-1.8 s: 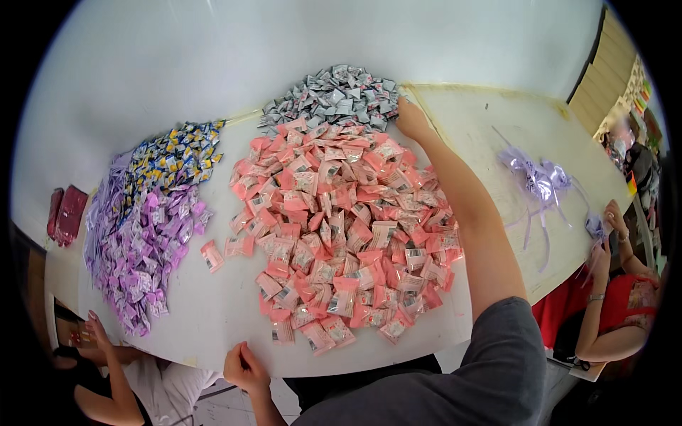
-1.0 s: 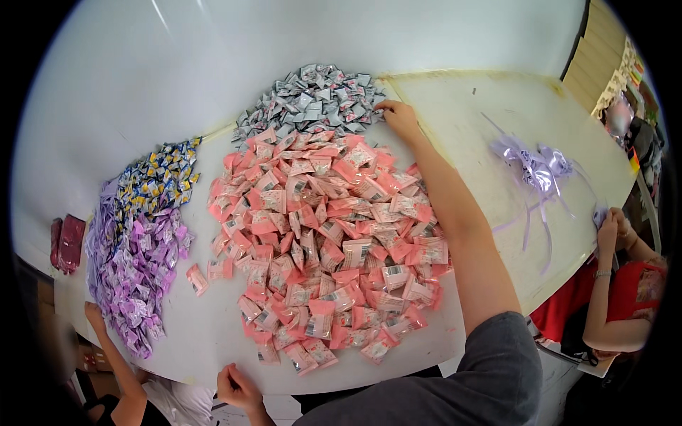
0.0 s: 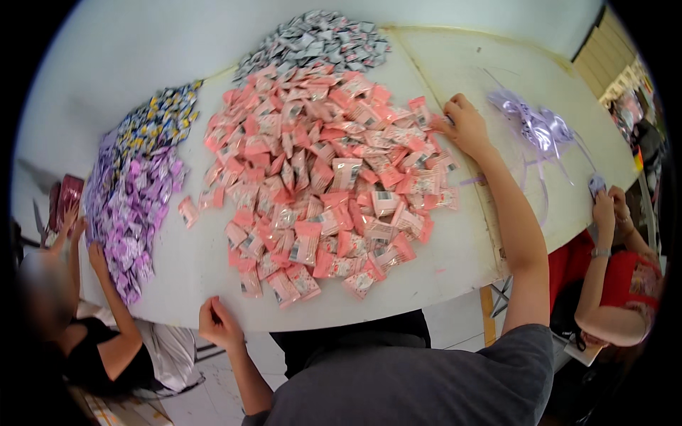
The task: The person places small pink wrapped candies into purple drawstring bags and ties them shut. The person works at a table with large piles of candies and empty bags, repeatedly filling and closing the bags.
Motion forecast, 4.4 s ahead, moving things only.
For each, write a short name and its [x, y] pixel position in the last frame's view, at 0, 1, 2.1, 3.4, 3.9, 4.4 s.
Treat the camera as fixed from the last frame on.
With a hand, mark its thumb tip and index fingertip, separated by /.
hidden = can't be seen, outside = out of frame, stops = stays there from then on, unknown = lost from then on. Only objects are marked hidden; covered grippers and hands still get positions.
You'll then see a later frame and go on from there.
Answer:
handful of silver wrapped candies: [449, 119] [460, 121] [479, 128] [497, 134] [472, 133] [497, 120]
pink wrapped candy: [189, 211] [189, 211] hidden [203, 223] [197, 235] [189, 250]
left hand: [212, 301]/[215, 299] [223, 299]/[224, 301] [231, 212]/[212, 193] [214, 230]/[207, 218] [202, 238]/[194, 222] [210, 277]/[195, 270]
right hand: [434, 123]/[448, 115] [454, 111]/[452, 107] [472, 104]/[469, 101] [493, 106]/[487, 104] [469, 114]/[463, 104] [499, 90]/[487, 85]

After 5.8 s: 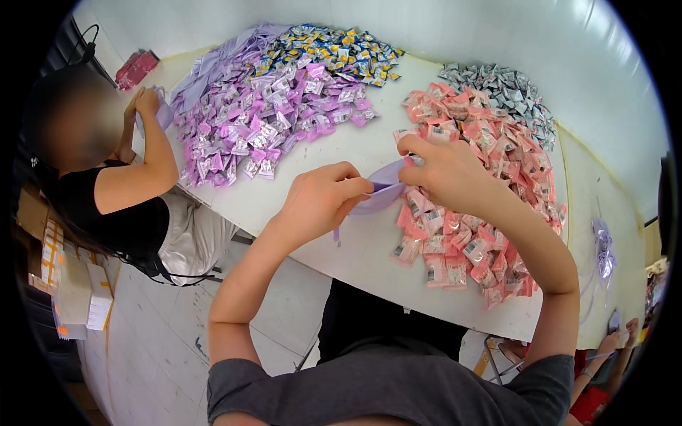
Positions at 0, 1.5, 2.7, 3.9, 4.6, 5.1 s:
purple satin drawstring bag: [379, 190] [395, 229] [386, 230] [611, 283] [606, 266] [606, 266]
purple satin drawstring bag: hidden hidden [189, 122] [189, 122] [353, 157] [391, 201]
handful of silver wrapped candies: [415, 161] [411, 202] hidden hidden hidden hidden
left hand: [359, 196]/[362, 191] [358, 241]/[359, 197] [372, 256]/[360, 223] [319, 154]/[311, 146] [334, 170]/[337, 159] [375, 204]/[375, 198]
right hand: [420, 183]/[413, 176] [427, 231]/[420, 194] [419, 228]/[409, 213] [659, 262]/[654, 269] [535, 146]/[535, 137] [529, 144]/[530, 138]

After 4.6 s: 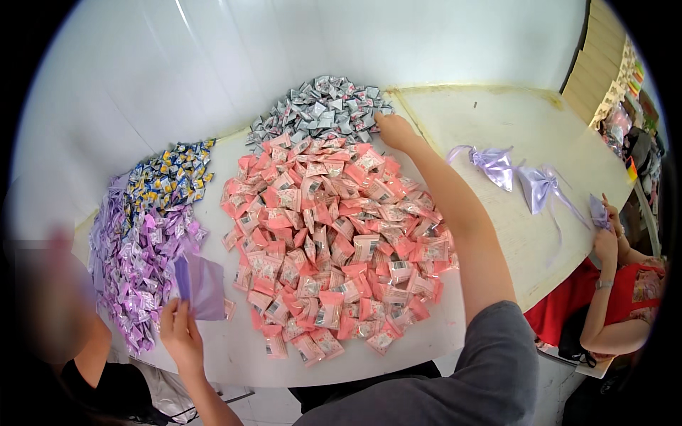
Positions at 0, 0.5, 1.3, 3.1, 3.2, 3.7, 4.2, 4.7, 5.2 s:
purple satin drawstring bag: [201, 286] [245, 306] [241, 325] [272, 287] [301, 276] [370, 225] [357, 274] [477, 222] [543, 183]
left hand: [186, 313]/[182, 304] [223, 325]/[219, 322] [229, 348]/[219, 330] [224, 333]/[231, 309] [241, 315]/[245, 313] [221, 255]/[230, 259] [396, 256]/[407, 252] [193, 282]/[191, 287] [194, 289]/[187, 277]
right hand: [384, 132]/[379, 123] [373, 137]/[373, 130] [372, 144]/[377, 143] [247, 265]/[256, 261] [308, 263]/[328, 261] [463, 167]/[450, 154] [393, 275]/[382, 256] [540, 185]/[539, 183] [386, 132]/[386, 128]

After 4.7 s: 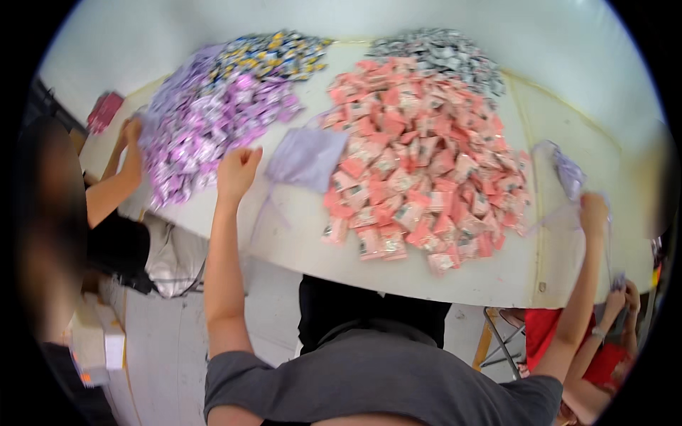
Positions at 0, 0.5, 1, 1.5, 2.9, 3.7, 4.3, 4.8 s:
purple satin drawstring bag: [521, 195] [589, 203] [589, 203] [589, 203] hidden hidden hidden hidden
purple satin drawstring bag: [308, 158] [310, 149] [353, 113] [374, 156] [257, 192] [230, 195] [316, 193] [461, 351]
pink wrapped candy: hidden hidden hidden [480, 121] [294, 179] hidden hidden hidden
left hand: [257, 152]/[251, 158] [256, 157]/[255, 144] [265, 150]/[259, 155] [285, 182]/[284, 182] [271, 187]/[266, 162] [237, 162]/[238, 157] [270, 152]/[279, 131] [375, 325]/[386, 295]
right hand: [586, 202]/[585, 201] [479, 97]/[479, 94] [464, 86]/[471, 90] [486, 113]/[484, 114] [281, 160]/[288, 141] [322, 103]/[330, 118] [414, 135]/[420, 151] [560, 344]/[543, 342]

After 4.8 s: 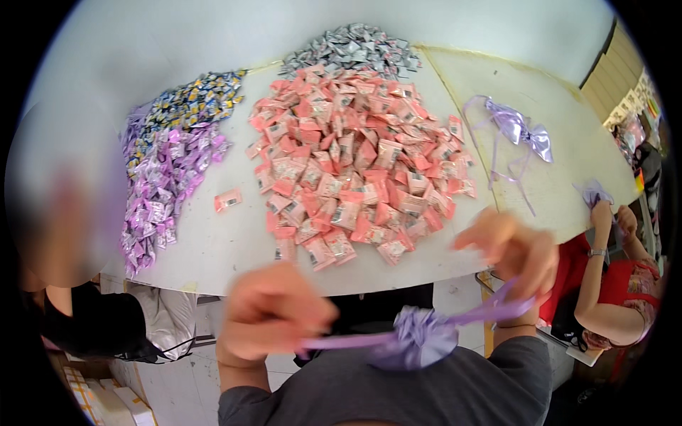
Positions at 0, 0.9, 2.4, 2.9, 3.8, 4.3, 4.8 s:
purple satin drawstring bag: [416, 340] [542, 132] [554, 142] stops
purple satin drawstring bag: hidden [184, 159] [265, 184] [282, 184] [264, 179] [272, 164] [293, 160]
handful of silver wrapped candies: hidden hidden [425, 75] [428, 59] [256, 189] hidden hidden
left hand: [304, 331]/[309, 300] [229, 232]/[232, 229] [241, 206]/[241, 200] [267, 214]/[257, 181] [249, 207]/[238, 180] [234, 183]/[245, 183] [147, 191]/[153, 217]
right hand: [538, 307]/[518, 309] [513, 129]/[515, 119] [425, 65]/[421, 66] [406, 70]/[415, 66] [260, 139]/[258, 134] [275, 131]/[282, 139] [401, 65]/[413, 97]

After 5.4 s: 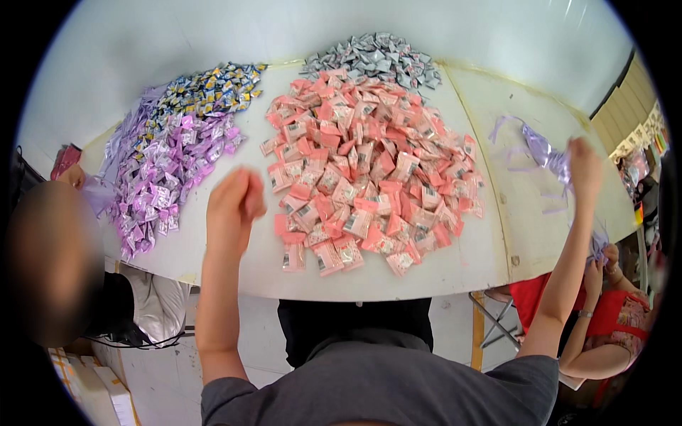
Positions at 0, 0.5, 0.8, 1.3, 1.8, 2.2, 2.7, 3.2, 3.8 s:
purple satin drawstring bag: [558, 165] [570, 174] stops
purple satin drawstring bag: [98, 197] [98, 197] [98, 197] [98, 197] [261, 179] [215, 178] [183, 224] [164, 222] [221, 208]
handful of silver wrapped candies: hidden hidden [416, 92] [450, 96] [422, 94] [354, 94] [315, 152] [288, 196] hidden
pink wrapped candy: hidden hidden hidden hidden [440, 75] [298, 134] [280, 205] hidden hidden
left hand: [242, 170]/[254, 191] [261, 269]/[267, 274] [261, 276]/[266, 282] [258, 270]/[262, 274] [248, 179]/[243, 172] [275, 217]/[286, 209] [286, 229]/[296, 220] [294, 227]/[296, 219] [259, 222]/[257, 217]
right hand: [570, 140]/[576, 149] [429, 102]/[430, 96] [420, 101]/[415, 96] [442, 84]/[441, 89] [448, 71]/[448, 76] [315, 105]/[310, 110] [249, 181]/[273, 172] [276, 162]/[261, 166] [299, 154]/[303, 157]

